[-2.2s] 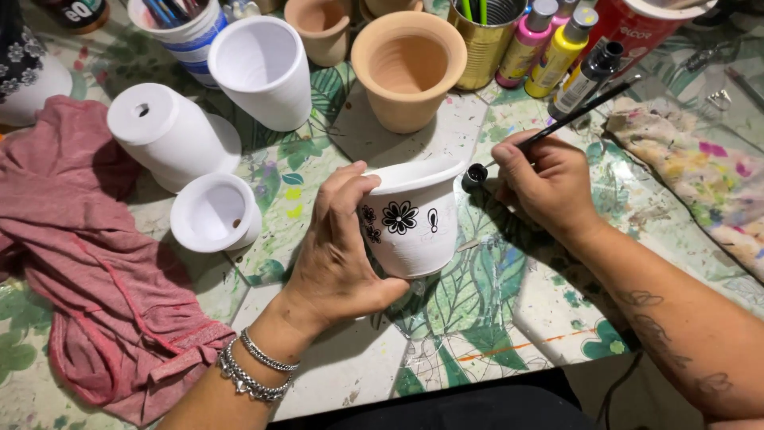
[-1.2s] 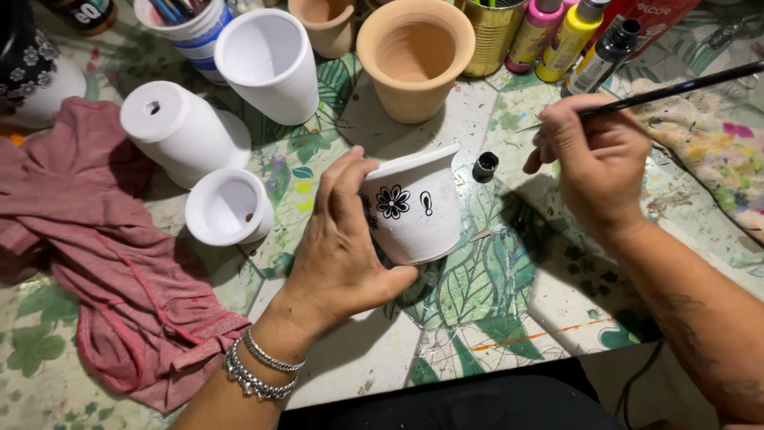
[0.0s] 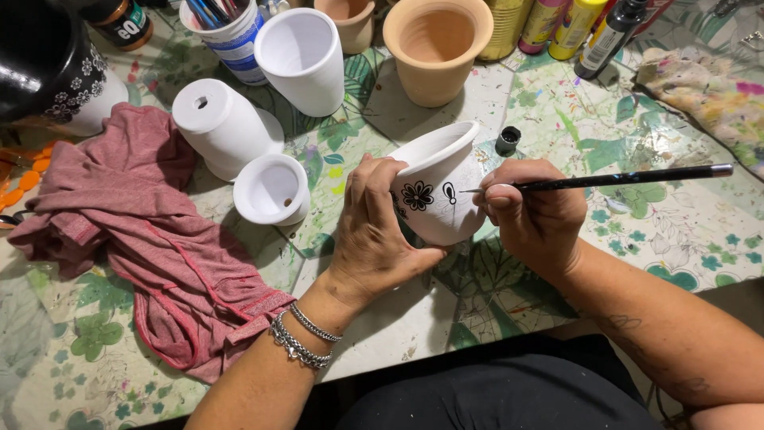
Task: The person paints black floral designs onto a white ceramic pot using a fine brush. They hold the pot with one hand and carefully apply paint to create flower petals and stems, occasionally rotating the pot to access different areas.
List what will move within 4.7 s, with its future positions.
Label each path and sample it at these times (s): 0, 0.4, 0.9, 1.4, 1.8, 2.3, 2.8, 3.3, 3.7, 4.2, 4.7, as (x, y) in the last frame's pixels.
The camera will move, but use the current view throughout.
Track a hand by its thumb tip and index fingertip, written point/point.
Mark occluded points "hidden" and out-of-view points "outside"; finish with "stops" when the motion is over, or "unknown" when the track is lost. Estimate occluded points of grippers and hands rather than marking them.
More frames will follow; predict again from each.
right hand: (503, 191)/(496, 184) (491, 194)/(490, 186) (493, 187)/(492, 181) (497, 182)/(497, 183) (498, 192)/(498, 189) (490, 197)/(488, 192) (495, 188)/(496, 185) (498, 185)/(498, 183) (502, 194)/(498, 187) (488, 199)/(488, 195) (492, 192)/(494, 185)

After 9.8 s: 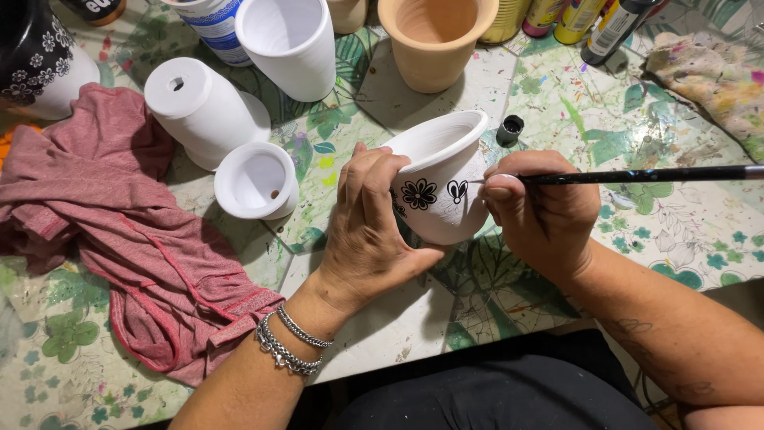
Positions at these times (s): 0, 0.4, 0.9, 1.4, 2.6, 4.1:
white pot with black flowers: (438, 178) (438, 177) (435, 180) (436, 171) (457, 168) (454, 169)
fine black paintbrush: (621, 177) (652, 158) (644, 37) (575, 87) (655, 85) (630, 149)
left hand: (440, 240)/(403, 161) (440, 245)/(402, 161) (444, 245)/(397, 155) (449, 235)/(391, 146) (470, 236)/(433, 131) (462, 234)/(437, 146)
right hand: (501, 183)/(502, 177) (580, 164)/(558, 164) (556, 66)/(552, 90) (519, 113)/(520, 116) (561, 114)/(546, 133) (529, 165)/(520, 163)

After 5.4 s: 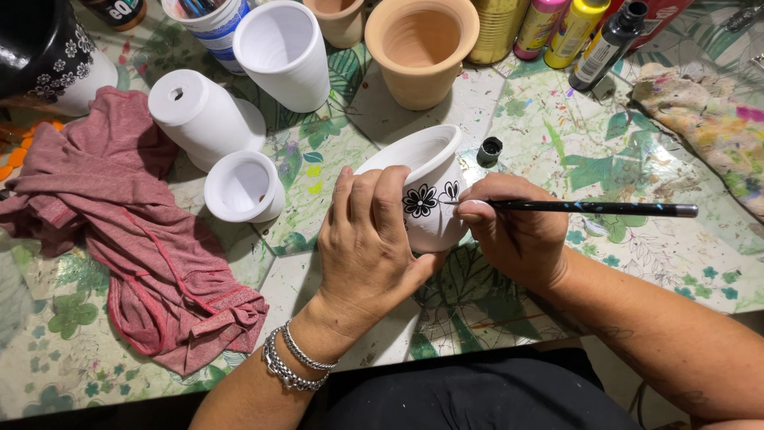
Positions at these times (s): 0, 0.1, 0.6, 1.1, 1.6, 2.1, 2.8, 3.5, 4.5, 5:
fine black paintbrush: (569, 207) (570, 205) (577, 195) (588, 193) (577, 201) (575, 207) (579, 203) (596, 188) (554, 109) (592, 96)
left hand: (430, 254)/(400, 171) (432, 254)/(399, 170) (439, 259)/(400, 170) (437, 261)/(402, 171) (430, 254)/(403, 170) (429, 255)/(404, 170) (431, 254)/(405, 171) (444, 259)/(406, 170) (418, 231)/(398, 142) (424, 234)/(402, 140)
right hand: (472, 208)/(473, 199) (472, 206)/(474, 198) (480, 201)/(479, 197) (491, 203)/(487, 197) (480, 204)/(475, 197) (475, 207)/(475, 198) (480, 204)/(477, 199) (498, 194)/(496, 191) (497, 138)/(501, 139) (518, 124)/(520, 129)

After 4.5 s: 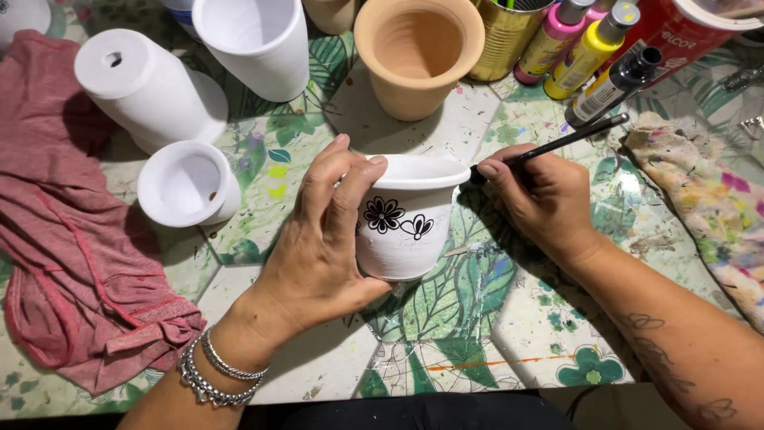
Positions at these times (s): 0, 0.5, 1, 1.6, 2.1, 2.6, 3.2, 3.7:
white pot with black flowers: (406, 217) (412, 215) (423, 216) stops
fine black paintbrush: (552, 146) (594, 141) (603, 213) (590, 232) (588, 234) (588, 227) stops
left hand: (388, 260)/(378, 165) (394, 263)/(383, 164) (399, 260)/(399, 159) (401, 262)/(401, 162) stops
right hand: (486, 165)/(491, 167) (512, 157)/(512, 161) (499, 225)/(496, 212) (475, 231)/(475, 220) (469, 235)/(470, 235) (475, 232)/(476, 225) (476, 228)/(474, 214) (476, 234)/(477, 221)

